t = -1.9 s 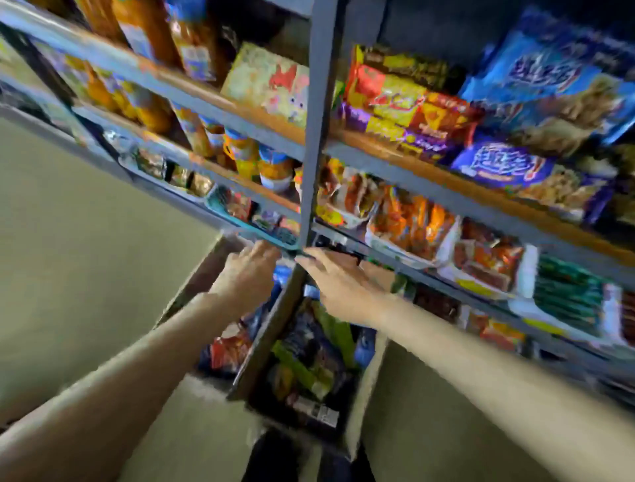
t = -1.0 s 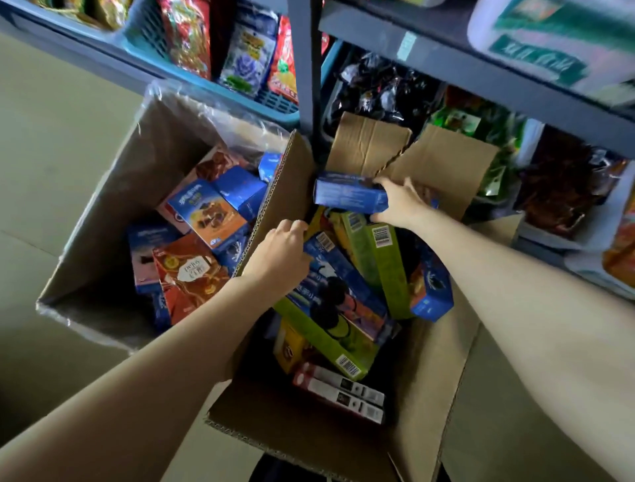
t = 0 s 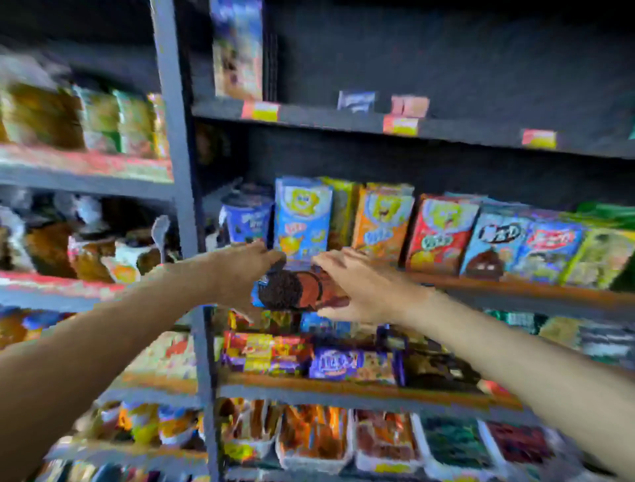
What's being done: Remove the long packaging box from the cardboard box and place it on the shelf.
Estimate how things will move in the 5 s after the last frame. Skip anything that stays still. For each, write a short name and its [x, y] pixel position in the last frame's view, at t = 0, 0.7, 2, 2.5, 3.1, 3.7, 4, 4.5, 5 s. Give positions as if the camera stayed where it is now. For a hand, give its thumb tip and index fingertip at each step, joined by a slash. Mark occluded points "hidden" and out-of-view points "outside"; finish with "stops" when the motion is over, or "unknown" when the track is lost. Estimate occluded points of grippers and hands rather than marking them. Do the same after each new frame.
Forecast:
blue and brown chocolate Oreo box: [298, 289] [390, 68] [383, 78] [397, 76] stops
blue original Oreo box: hidden hidden hidden hidden hidden hidden outside outside [263, 306]
left hand: [266, 320]/[287, 257] [351, 76]/[370, 33] [351, 104]/[366, 85] [344, 49]/[338, 43] outside outside outside outside/[254, 460] [277, 281]/[280, 260]
right hand: [318, 312]/[314, 259] [419, 76]/[427, 34] [419, 72]/[410, 61] [349, 62]/[349, 37] outside outside outside [261, 467]/[259, 440] [295, 254]/[279, 215]

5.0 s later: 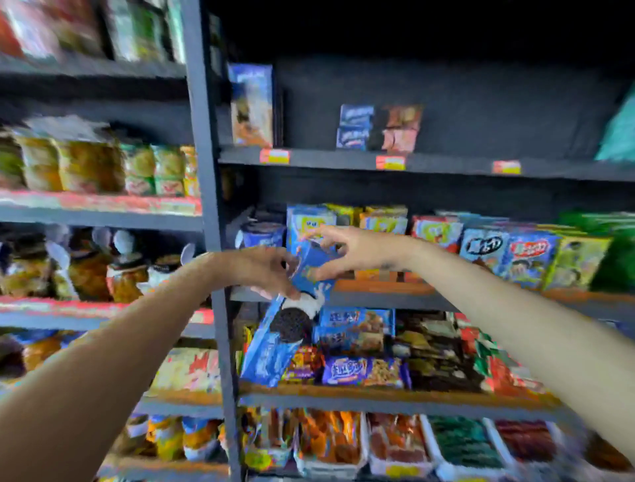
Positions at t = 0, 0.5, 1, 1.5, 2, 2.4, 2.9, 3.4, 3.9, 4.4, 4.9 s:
blue original Oreo box: [289, 316] [359, 111] [396, 79] [396, 91] [386, 81] [390, 86] [388, 92] [390, 89] [397, 83] stops
left hand: [296, 296]/[298, 279] [355, 156]/[338, 129] [352, 100]/[341, 61] [342, 72]/[347, 99] [340, 92]/[339, 98] [348, 111]/[343, 102] [348, 119]/[340, 117] [355, 113]/[339, 95] [329, 134]/[326, 117] outside outside
right hand: [311, 274]/[296, 243] [403, 92]/[411, 71] [428, 75]/[424, 74] [429, 72]/[414, 89] [418, 88]/[425, 90] [422, 94]/[427, 92] [419, 108]/[417, 104] [417, 103]/[417, 103] [339, 130]/[331, 120] outside outside

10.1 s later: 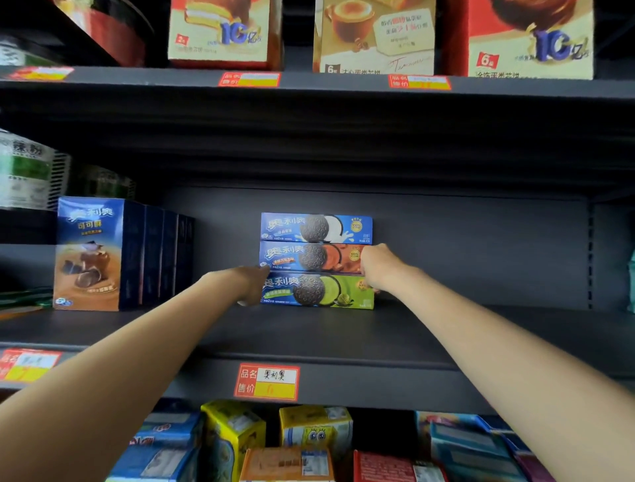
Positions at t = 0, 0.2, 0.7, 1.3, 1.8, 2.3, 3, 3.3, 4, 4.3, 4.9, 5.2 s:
pale blue and green Oreo box: hidden hidden hidden hidden hidden hidden hidden [217, 221] [313, 257] [314, 258] [294, 284] [294, 284]
left hand: [253, 291]/[263, 265] [260, 285]/[279, 249] outside unknown
right hand: [369, 265]/[360, 270] [364, 268]/[359, 276] outside unknown

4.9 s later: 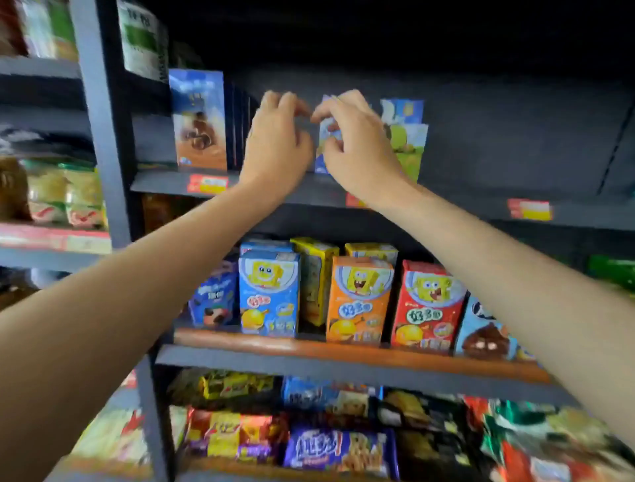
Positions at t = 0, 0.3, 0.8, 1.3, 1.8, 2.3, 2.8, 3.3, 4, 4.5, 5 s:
blue and orange-brown Oreo box: outside outside outside outside outside outside [261, 229] [343, 110] [338, 103] [360, 93] [377, 98]
left hand: [297, 129]/[300, 115] [200, 472]/[212, 440] outside outside unknown
right hand: [338, 138]/[317, 124] [223, 473]/[212, 455] outside outside outside [240, 436]/[215, 401] [254, 212]/[264, 168] [392, 105]/[382, 99] [354, 74]/[350, 107] [402, 73]/[401, 76] [415, 104]/[416, 109]

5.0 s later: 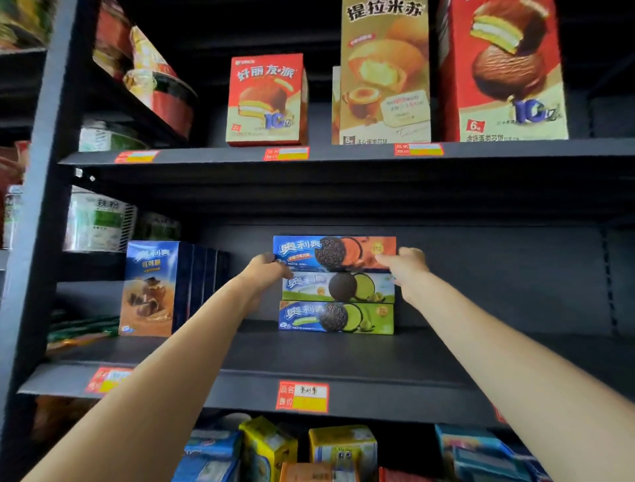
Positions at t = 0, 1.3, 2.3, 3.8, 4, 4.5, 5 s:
blue and orange-brown Oreo box: [334, 253] hidden hidden [311, 277] stops
pink and blue Oreo box: hidden hidden hidden [239, 316] [282, 281] [298, 274] [317, 293]
left hand: [288, 278]/[291, 271] outside unknown
right hand: [374, 256]/[378, 259] outside unknown

